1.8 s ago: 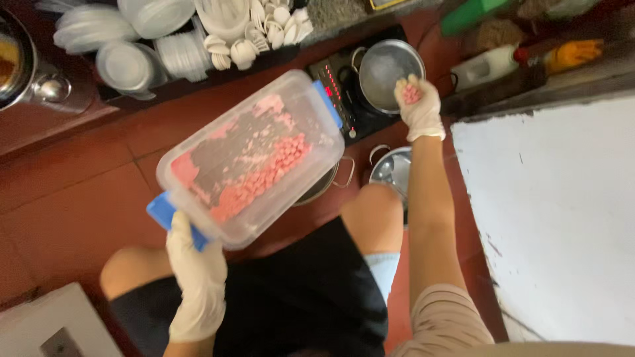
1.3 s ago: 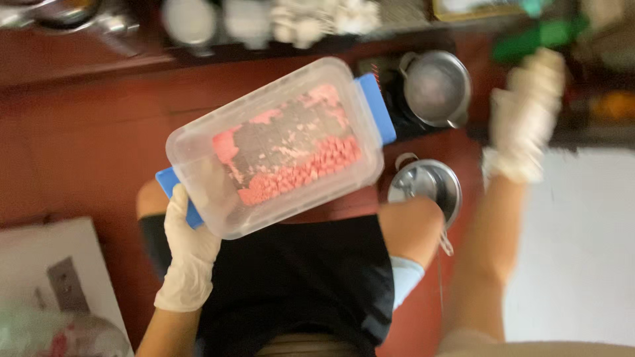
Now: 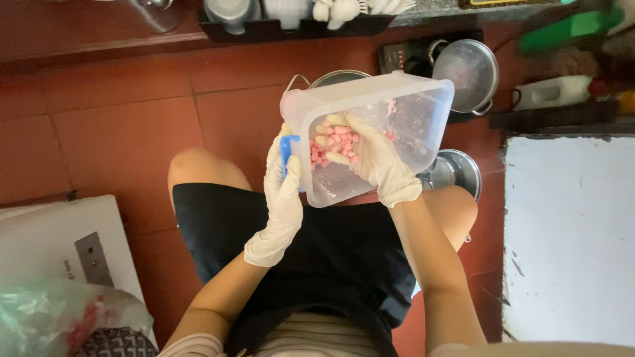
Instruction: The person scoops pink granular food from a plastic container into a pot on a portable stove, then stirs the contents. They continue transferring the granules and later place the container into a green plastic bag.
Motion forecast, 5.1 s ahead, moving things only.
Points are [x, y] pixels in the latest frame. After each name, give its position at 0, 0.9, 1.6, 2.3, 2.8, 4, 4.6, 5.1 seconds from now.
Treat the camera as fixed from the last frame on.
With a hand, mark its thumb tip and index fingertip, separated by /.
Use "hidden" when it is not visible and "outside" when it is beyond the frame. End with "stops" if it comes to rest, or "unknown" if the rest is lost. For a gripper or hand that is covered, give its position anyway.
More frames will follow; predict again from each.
clear plastic container with blue latches: [368, 137] [360, 124] [353, 91] [357, 115] [367, 127] [360, 121] [400, 87] [353, 102]
pink food granules: [335, 145] [344, 152] [321, 138] [326, 136] [330, 134] [333, 147] [335, 99] hidden
left hand: [294, 158]/[287, 132] [296, 151]/[297, 137] [270, 151]/[276, 150] [313, 161]/[317, 171] [296, 148]/[288, 125] [271, 142]/[281, 136] [305, 121]/[310, 101] [322, 141]/[323, 147]
right hand: [355, 118]/[334, 125] [500, 79]/[488, 69] [623, 96]/[620, 66] [337, 106]/[326, 98] [347, 113]/[329, 120] [536, 41]/[523, 34] [395, 93]/[393, 80] [326, 102]/[321, 100]

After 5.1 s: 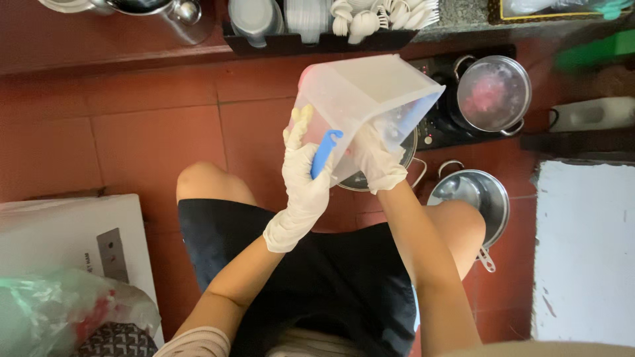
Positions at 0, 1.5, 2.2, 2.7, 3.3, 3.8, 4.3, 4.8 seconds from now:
clear plastic container with blue latches: [365, 114] [340, 99] [367, 127] [369, 136] [389, 136] [422, 138] [392, 127] [366, 126]
pink food granules: hidden [329, 149] [335, 147] [339, 146] [359, 147] [399, 141] [373, 155] [348, 161]
left hand: [331, 153]/[333, 159] [261, 164]/[278, 151] [313, 174]/[314, 156] [308, 169]/[316, 157] [326, 149]/[325, 130] [359, 143]/[356, 129] [329, 142]/[330, 132] [288, 148]/[301, 142]
right hand: [342, 116]/[338, 114] outside [335, 145]/[351, 117] [334, 164]/[338, 136] [378, 129]/[368, 121] [420, 113]/[399, 118] [522, 82]/[509, 84] [557, 71]/[540, 72]

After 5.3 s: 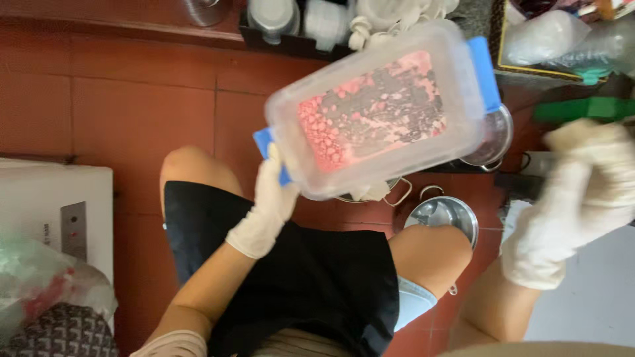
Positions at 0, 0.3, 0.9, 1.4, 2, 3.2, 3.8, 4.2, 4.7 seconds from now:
clear plastic container with blue latches: [375, 110] [383, 141] [250, 124] [253, 133] [257, 137] [293, 135] [365, 134] [352, 139] [372, 153]
pink food granules: [323, 136] [322, 141] [238, 151] [242, 156] [244, 159] [271, 152] [296, 144] [305, 151] [316, 161]
left hand: [274, 152]/[295, 145] [285, 160]/[295, 151] [168, 174]/[181, 157] [179, 177]/[188, 163] [184, 175]/[192, 162] [202, 163]/[224, 148] [268, 163]/[281, 152] [295, 180]/[303, 182] [285, 163]/[286, 141]
right hand: [525, 144]/[534, 132] [398, 136]/[401, 111] [408, 136]/[404, 127] [407, 117]/[411, 121] [405, 117]/[409, 126] [470, 131]/[480, 119] [341, 171]/[344, 131] [306, 151]/[312, 133] [336, 159]/[336, 135]

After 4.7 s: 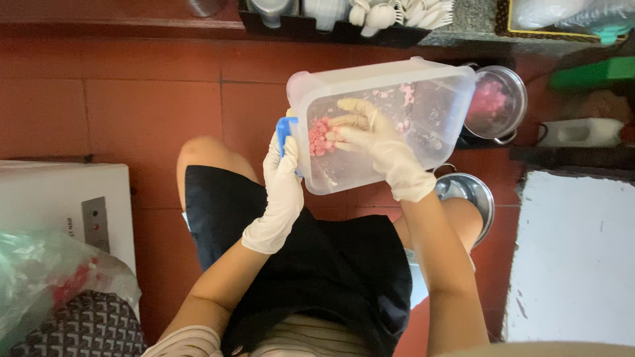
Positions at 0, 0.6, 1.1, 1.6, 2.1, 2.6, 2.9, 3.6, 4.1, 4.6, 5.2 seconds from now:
clear plastic container with blue latches: [379, 124] [394, 137] [350, 122] [354, 107] [377, 102] [375, 112] [377, 114] [382, 122] [381, 125] [363, 123] [371, 117]
pink food granules: [322, 137] [343, 147] [319, 146] [327, 149] [321, 115] [330, 120] [336, 124] [348, 130] [353, 129] [339, 149] [343, 147]
left hand: [292, 140]/[292, 118] [315, 144]/[317, 126] [279, 142]/[283, 131] [256, 128]/[273, 120] [291, 138]/[307, 129] [317, 153]/[328, 153] [313, 152]/[323, 156] [313, 148]/[312, 126] [311, 145]/[311, 127] [295, 141]/[304, 131] [295, 145]/[305, 135]
right hand: [343, 134]/[341, 110] [371, 125]/[362, 119] [535, 93]/[523, 87] [594, 88]/[600, 70] [428, 118]/[427, 94] [327, 128]/[340, 115] [331, 123]/[333, 103] [350, 109]/[349, 119] [361, 111]/[346, 115] [464, 95]/[452, 92] [518, 82]/[529, 73]

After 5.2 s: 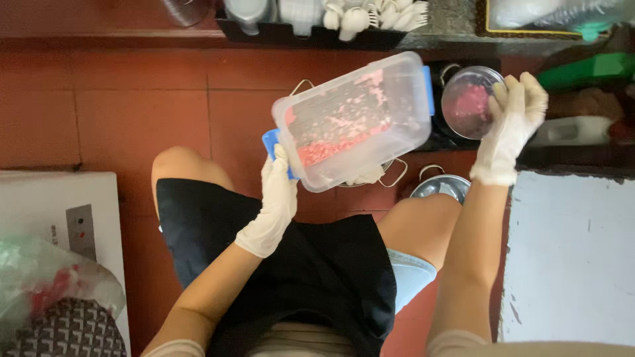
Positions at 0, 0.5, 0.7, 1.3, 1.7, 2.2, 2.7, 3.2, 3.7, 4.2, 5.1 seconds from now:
clear plastic container with blue latches: [352, 121] [357, 116] [362, 114] [404, 96] [397, 97] [398, 94] [395, 95] [398, 96] [383, 110] [348, 157] [365, 159]
pink food granules: [325, 151] [324, 137] hidden hidden hidden hidden hidden hidden [325, 134] [315, 186] [346, 168]
left hand: [278, 149]/[288, 140] [293, 152]/[289, 130] [302, 161]/[312, 155] [301, 164]/[310, 156] [302, 169]/[314, 158] [303, 168]/[310, 158] [302, 167]/[311, 156] [304, 165]/[313, 154] [290, 143]/[289, 113] [279, 150]/[296, 154] [300, 161]/[303, 144]
right hand: [494, 84]/[505, 74] [338, 141]/[345, 125] [334, 132]/[345, 117] [339, 122]/[349, 97] [323, 125]/[336, 93] [315, 125]/[324, 96] [354, 124]/[361, 99] [348, 129]/[351, 108] [350, 141]/[342, 127] [338, 187]/[334, 187] [367, 130]/[349, 142]

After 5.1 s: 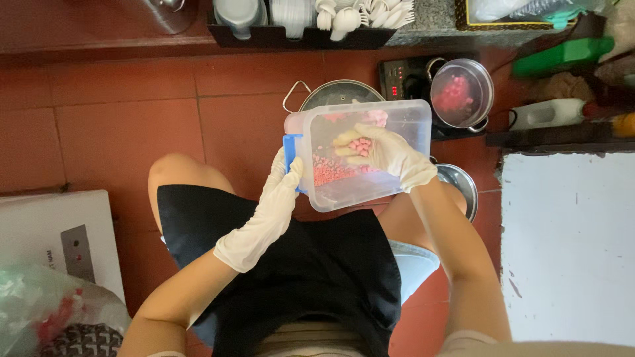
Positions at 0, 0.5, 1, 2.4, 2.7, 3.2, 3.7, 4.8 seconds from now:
clear plastic container with blue latches: [360, 154] [358, 147] [362, 121] [345, 119] [343, 117] [337, 120] [334, 124] [340, 124]
pink food granules: [342, 164] [340, 169] [332, 152] [302, 168] [298, 168] [294, 167] [298, 166] [304, 157]
left hand: [297, 161]/[298, 144] [296, 155]/[296, 140] [284, 149]/[293, 140] [304, 195]/[291, 173] [303, 191]/[292, 170] [300, 192]/[283, 172] [301, 189]/[283, 169] [295, 185]/[284, 162]
right hand: [359, 126]/[342, 139] [441, 96]/[426, 103] [465, 110]/[485, 95] [257, 154]/[267, 144] [256, 146]/[266, 138] [262, 149]/[268, 140] [274, 146]/[283, 135] [324, 110]/[316, 117]

